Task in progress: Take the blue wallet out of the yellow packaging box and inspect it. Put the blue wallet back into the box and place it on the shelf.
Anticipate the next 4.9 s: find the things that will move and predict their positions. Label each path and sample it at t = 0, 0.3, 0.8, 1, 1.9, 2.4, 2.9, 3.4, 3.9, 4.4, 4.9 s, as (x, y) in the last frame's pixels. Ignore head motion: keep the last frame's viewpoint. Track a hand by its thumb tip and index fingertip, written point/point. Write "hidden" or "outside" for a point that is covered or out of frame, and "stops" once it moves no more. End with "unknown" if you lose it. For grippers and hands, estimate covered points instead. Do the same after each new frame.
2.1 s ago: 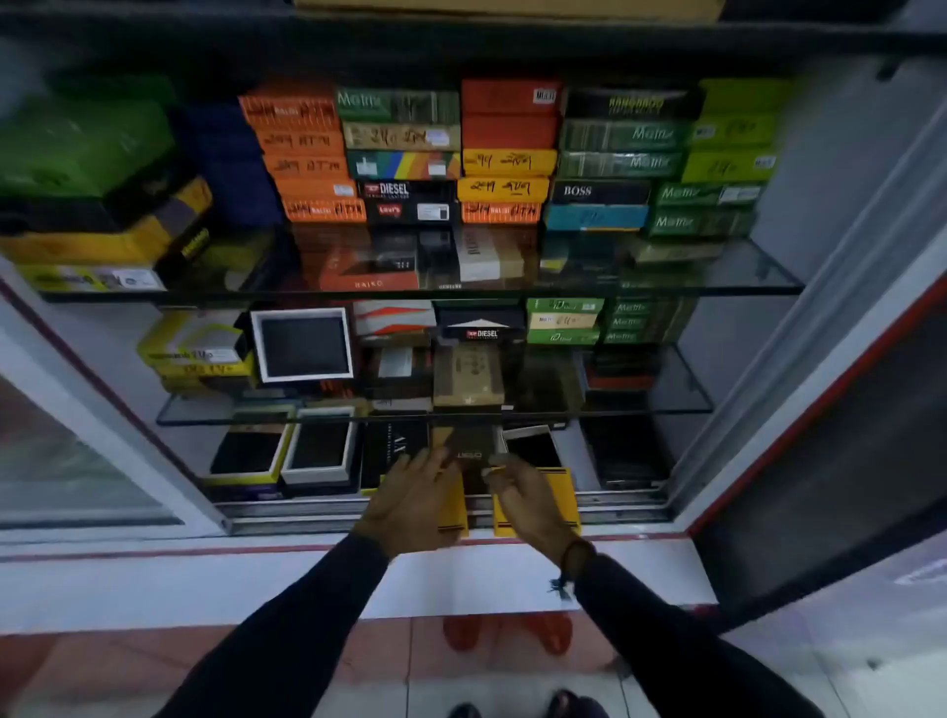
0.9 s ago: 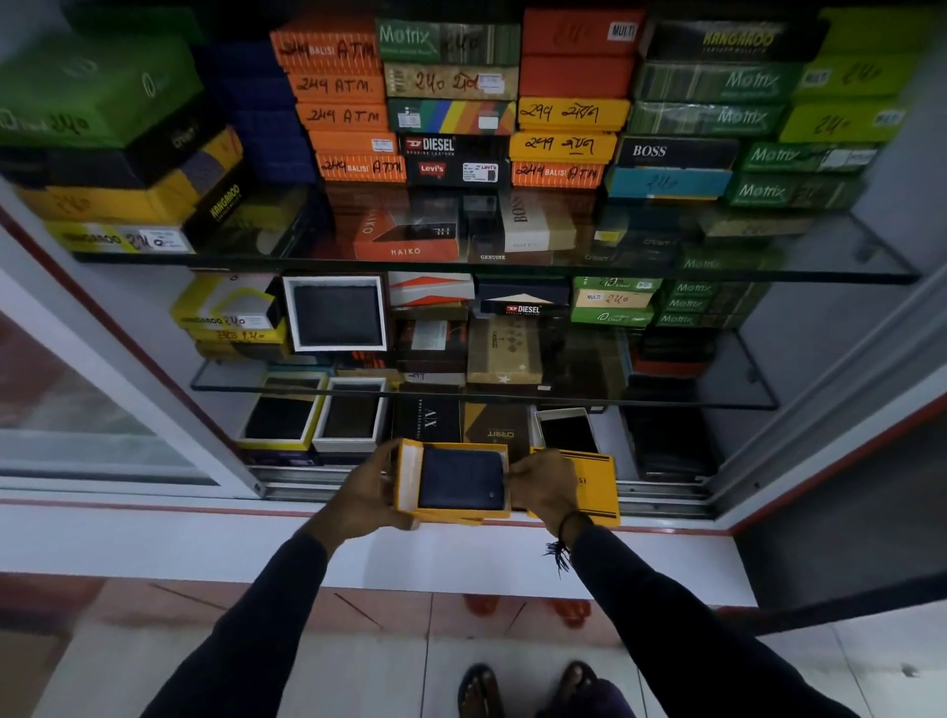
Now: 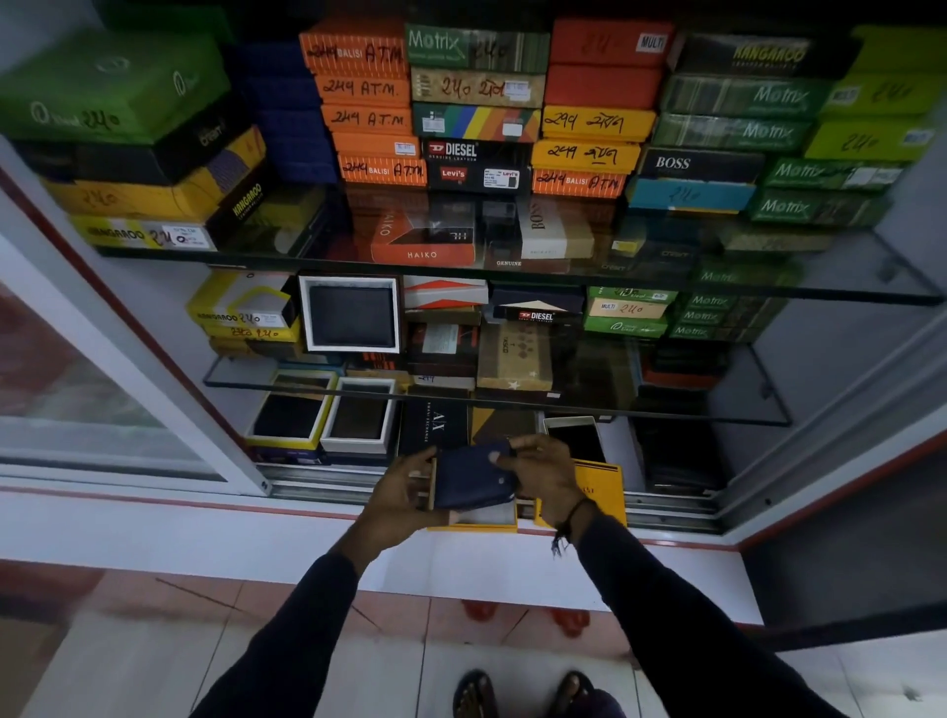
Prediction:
blue wallet: (473, 475) (486, 470) (466, 460) (458, 459) (500, 516) (489, 490) (488, 480) (473, 489) (472, 498) (489, 378) (494, 322)
yellow box tray: (478, 512) (473, 537) (473, 537) (473, 537) (473, 537) (473, 537) (473, 537) (473, 537) (485, 507) (508, 384) (500, 316)
left hand: (449, 526)/(438, 458) (452, 503)/(455, 455) (433, 482)/(443, 458) (432, 488)/(424, 459) (472, 550)/(482, 475) (472, 521)/(459, 444) (460, 495)/(464, 461) (446, 490)/(438, 470) (442, 484)/(443, 482) (454, 370)/(432, 342) (464, 325)/(443, 298)
right hand: (489, 460)/(502, 451) (525, 440)/(510, 447) (509, 449)/(503, 438) (506, 446)/(514, 432) (513, 474)/(515, 462) (515, 490)/(515, 474) (525, 491)/(523, 460) (505, 480)/(506, 472) (496, 498)/(510, 466) (520, 379)/(550, 344) (533, 336)/(545, 313)

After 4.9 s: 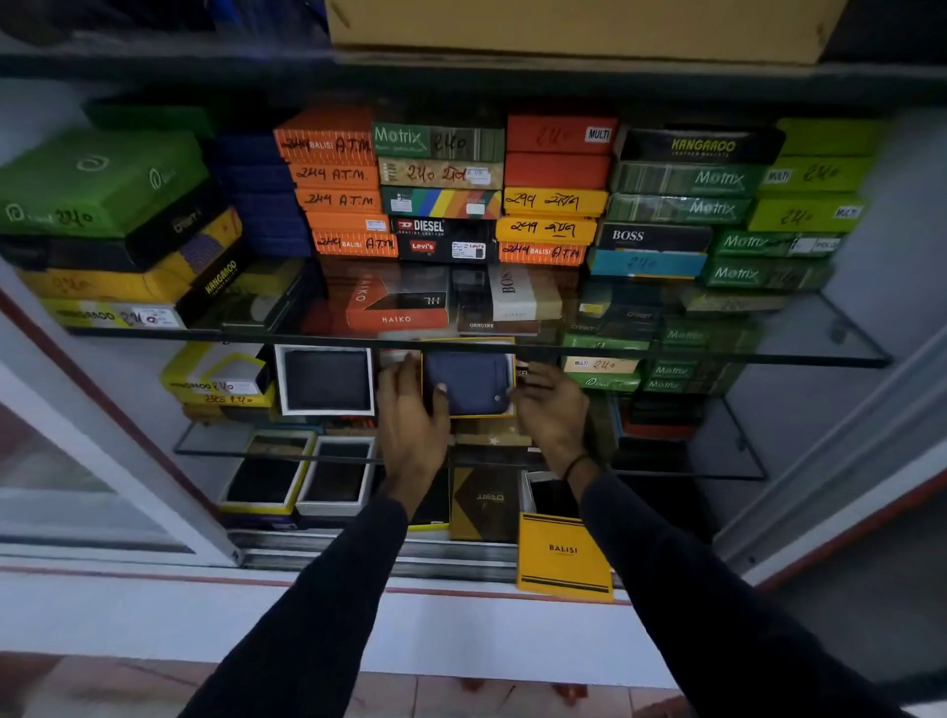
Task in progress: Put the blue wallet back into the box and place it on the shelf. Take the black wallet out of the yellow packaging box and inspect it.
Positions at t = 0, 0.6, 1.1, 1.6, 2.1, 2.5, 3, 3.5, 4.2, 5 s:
black wallet: hidden hidden (567, 557) (485, 556) (484, 553) (493, 535) (503, 538) (492, 550) (483, 536) (512, 547)
yellow box tray: hidden (633, 608) (634, 588) (511, 604) (481, 596) (504, 651) stops
yellow box lid: (564, 554) (567, 552) (534, 526) hidden hidden hidden hidden hidden hidden hidden
left hand: (438, 386)/(417, 359) (590, 627)/(585, 528) (544, 580)/(541, 480) (466, 622)/(460, 532) (473, 615)/(453, 527) (489, 586)/(463, 512) (487, 583)/(494, 533) (466, 587)/(487, 549) (490, 590)/(475, 560) (495, 604)/(477, 511)
right hand: (508, 394)/(520, 371) (616, 569)/(611, 580) (600, 568)/(596, 559) (526, 561)/(529, 559) (491, 555)/(514, 535) (518, 530)/(524, 519) (524, 535)/(512, 526) (526, 550)/(525, 528) (479, 582)/(484, 582) (554, 516)/(526, 529)

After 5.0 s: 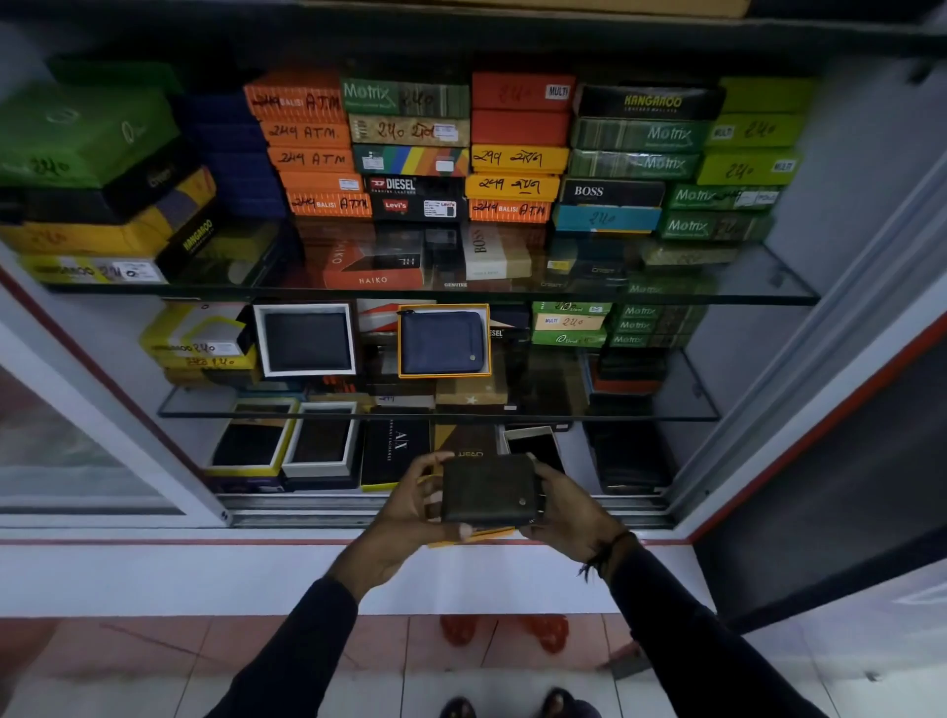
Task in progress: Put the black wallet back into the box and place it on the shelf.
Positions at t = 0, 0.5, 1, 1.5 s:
black wallet: (490, 490) (497, 503) (467, 506) (524, 449)
yellow box tray: (473, 533) (473, 533) (464, 503) (537, 459)
left hand: (474, 535)/(457, 457) (470, 541)/(477, 518) (439, 509)/(421, 509) (491, 462)/(479, 433)
right hand: (528, 459)/(503, 474) (531, 504)/(516, 478) (492, 509)/(496, 493) (551, 459)/(573, 434)

